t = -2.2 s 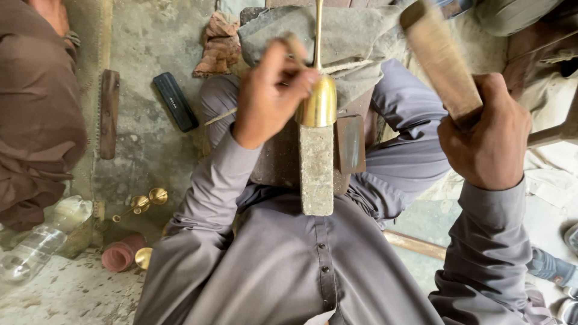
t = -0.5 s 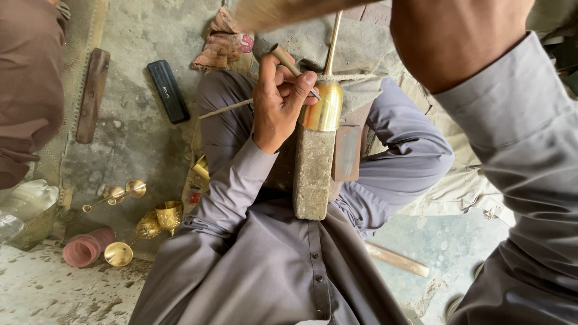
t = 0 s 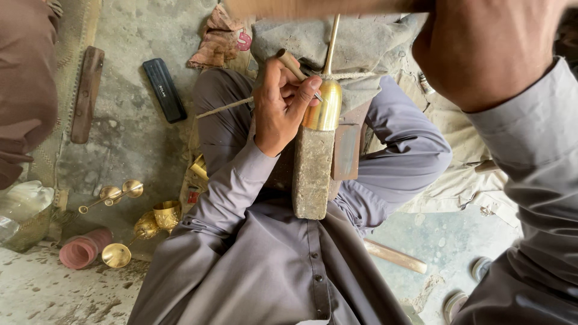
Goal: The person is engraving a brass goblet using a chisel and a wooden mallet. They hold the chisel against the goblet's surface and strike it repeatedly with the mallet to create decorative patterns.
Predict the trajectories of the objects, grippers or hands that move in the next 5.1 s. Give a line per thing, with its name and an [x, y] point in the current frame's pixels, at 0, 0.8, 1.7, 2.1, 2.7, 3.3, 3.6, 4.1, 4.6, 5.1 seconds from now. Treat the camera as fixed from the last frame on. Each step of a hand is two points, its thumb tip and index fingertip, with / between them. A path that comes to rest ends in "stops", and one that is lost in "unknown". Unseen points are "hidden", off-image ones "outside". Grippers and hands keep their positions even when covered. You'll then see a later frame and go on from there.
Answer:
small engraving chisel: [299, 74] [310, 84] [312, 93] [324, 92] [341, 90] [360, 91] [370, 90] [283, 77] [349, 55] [388, 83]
wooden mallet stick: [379, 5] [430, 23] [458, 42] [436, 75] [457, 64] [487, 82] [493, 88] [370, 91] [397, 95] [495, 97]
smooth long-stemmed brass goblet: [324, 102] [324, 102] [324, 102] [324, 102] [324, 102] [324, 102] [324, 102] [331, 106] [330, 113] [330, 113]
left hand: [315, 79]/[299, 71] [327, 94]/[311, 85] [334, 101]/[319, 92] [336, 106]/[322, 91] [352, 105]/[345, 82] [364, 113]/[359, 88] [371, 110]/[367, 84] [301, 86]/[285, 72] [351, 75]/[351, 50] [373, 100]/[391, 69]
right hand: outside [490, 52]/[476, 16] [503, 75]/[488, 35] [500, 83]/[480, 50] [509, 104]/[498, 66] [505, 103]/[497, 81] [504, 108]/[494, 94] [330, 132]/[359, 100] [362, 123]/[373, 109] [448, 149]/[479, 116]

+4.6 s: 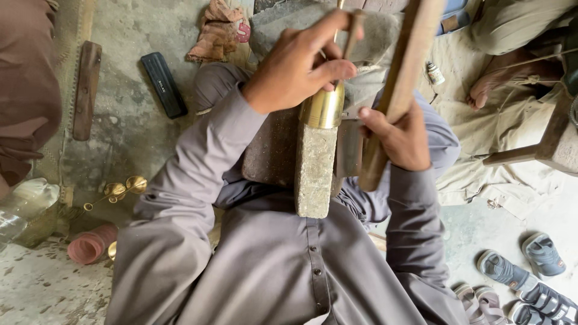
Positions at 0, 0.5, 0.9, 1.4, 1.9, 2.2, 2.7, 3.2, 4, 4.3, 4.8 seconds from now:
small engraving chisel: [350, 43] [391, 73] [388, 70] [380, 78] [371, 79] [364, 78] [344, 71] [363, 108] [339, 86] [324, 76] [306, 72]
wooden mallet stick: [400, 86] [504, 88] [476, 96] [465, 104] [474, 107] [477, 89] [482, 82] [486, 137] [500, 107] [505, 79] [453, 27]
left hand: [353, 65]/[353, 38] [375, 91]/[394, 58] [373, 87]/[390, 57] [368, 89]/[387, 62] [362, 92]/[373, 65] [362, 97]/[366, 66] [344, 95]/[348, 65] [352, 110]/[378, 98] [336, 95]/[348, 72] [322, 97]/[331, 68] [318, 87]/[311, 70]
right hand: [363, 115]/[375, 100] [452, 143]/[486, 109] [467, 143]/[489, 113] [471, 140]/[490, 111] [491, 137]/[501, 109] [491, 134]/[505, 103] [508, 132]/[523, 109] [469, 149]/[508, 132] [470, 127]/[510, 84] [474, 110]/[490, 70] [455, 64]/[452, 9]

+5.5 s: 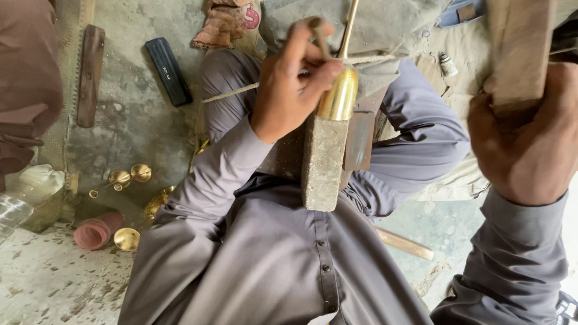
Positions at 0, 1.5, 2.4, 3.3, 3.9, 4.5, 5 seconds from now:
small engraving chisel: [322, 47] [403, 69] [400, 88] [383, 92] [323, 50] [336, 56] [313, 59]
wooden mallet stick: [521, 59] [471, 91] [455, 109] [465, 115] [499, 87] [493, 37] [416, 7]
left hand: [339, 62]/[328, 34] [394, 88]/[405, 59] [384, 104]/[403, 77] [374, 105]/[395, 75] [342, 62]/[329, 43] [344, 74]/[338, 46] [329, 70]/[314, 59]
right hand: [487, 105]/[519, 87] [476, 122]/[488, 108] [442, 144]/[457, 127] [465, 140]/[482, 123] [496, 128]/[518, 117] [476, 82]/[499, 43] [472, 26]/outside

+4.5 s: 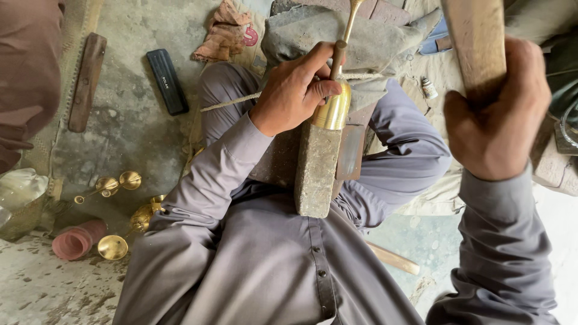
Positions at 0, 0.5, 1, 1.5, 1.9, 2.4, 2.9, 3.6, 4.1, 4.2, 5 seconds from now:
small engraving chisel: [336, 67] [314, 69] [302, 75] [305, 89] [308, 98] [313, 121] [301, 67] [335, 73] [337, 89] [341, 85] [326, 93]
wooden mallet stick: [479, 54] [410, 25] [386, 24] [389, 38] [404, 59] [410, 87] [471, 110] [464, 45] [437, 86] [466, 66] [418, 130]
left hand: [344, 84]/[338, 58] [329, 79]/[315, 69] [321, 81]/[299, 80] [323, 96]/[308, 92] [327, 105]/[310, 103] [337, 112]/[323, 105] [323, 74]/[310, 56] [346, 90]/[340, 64] [341, 106]/[341, 81] [340, 108]/[343, 81] [331, 118]/[347, 92]
right hand: [464, 94]/[484, 60] [460, 44]/[446, 1] [461, 35]/outside [455, 45]/[428, 20] [449, 58]/[432, 49] [485, 95]/[468, 79] [491, 145]/[502, 122] [457, 77]/[472, 52] [462, 92]/[469, 87] [463, 97]/[468, 95] [451, 138]/[456, 133]

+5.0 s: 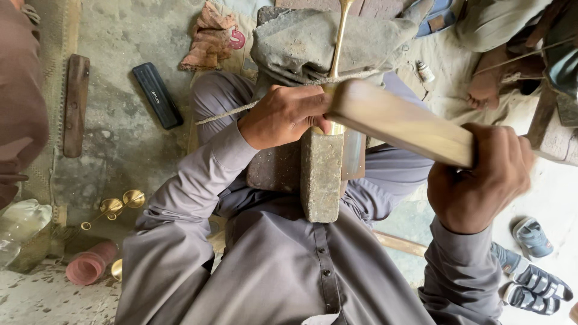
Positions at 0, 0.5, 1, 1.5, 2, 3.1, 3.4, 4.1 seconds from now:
small engraving chisel: [327, 99] [317, 102] [323, 80] [316, 82] [301, 86] [299, 89] [302, 94] [361, 104]
wooden mallet stick: [424, 131] [433, 110] [474, 60] [410, 35] [391, 12] [410, 32] [422, 43] [484, 98]
left hand: [334, 123]/[349, 98] [326, 108]/[325, 99] [335, 95]/[326, 77] [330, 90]/[316, 75] [318, 94]/[301, 94] [313, 94]/[298, 81] [319, 99]/[303, 90] [358, 117]/[370, 92]
right hand: [459, 137]/[465, 133] [455, 136]/[463, 123] [483, 100]/[498, 71] [476, 44]/[448, 22] [457, 29]/[431, 3] [477, 88]/[461, 36] [468, 78]/[464, 13] [479, 137]/[483, 117]

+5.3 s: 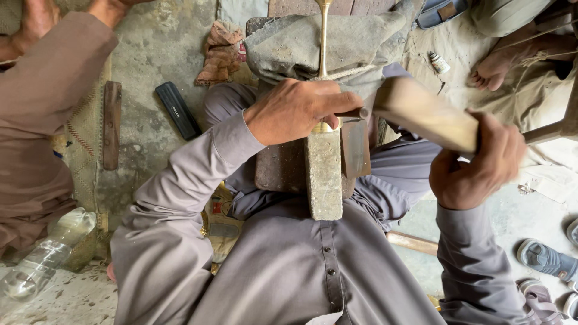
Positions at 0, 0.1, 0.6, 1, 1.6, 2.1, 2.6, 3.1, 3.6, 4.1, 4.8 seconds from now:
small engraving chisel: [350, 113] [345, 106] [300, 91] [281, 119] [285, 114] [289, 109] [294, 112] [281, 110] [268, 107] [297, 99] [338, 87]
wooden mallet stick: [443, 122] [437, 108] [417, 78] [386, 69] [313, 95] [333, 63] [360, 75] [387, 91] [344, 77] [363, 76] [482, 51]
smooth long-stemmed brass goblet: [323, 116] [323, 116] [323, 116] [323, 116] [323, 116] [323, 116] [323, 116] [323, 116] [313, 102] [313, 115] [313, 115]
left hand: [340, 118]/[361, 95] [336, 113]/[353, 92] [313, 97]/[305, 82] [296, 114]/[284, 112] [303, 120]/[301, 113] [307, 113]/[295, 108] [312, 117]/[307, 107] [312, 114]/[300, 105] [284, 110]/[271, 99] [312, 108]/[300, 86] [344, 107]/[338, 83]
right hand: [459, 135]/[476, 113] [459, 127]/[467, 105] [451, 86]/[451, 75] [426, 78]/[433, 64] [387, 76]/[403, 59] [396, 84]/[424, 62] [394, 94]/[434, 71] [398, 110]/[454, 88] [314, 127]/[342, 91] [340, 118]/[348, 85] [464, 95]/[465, 81]

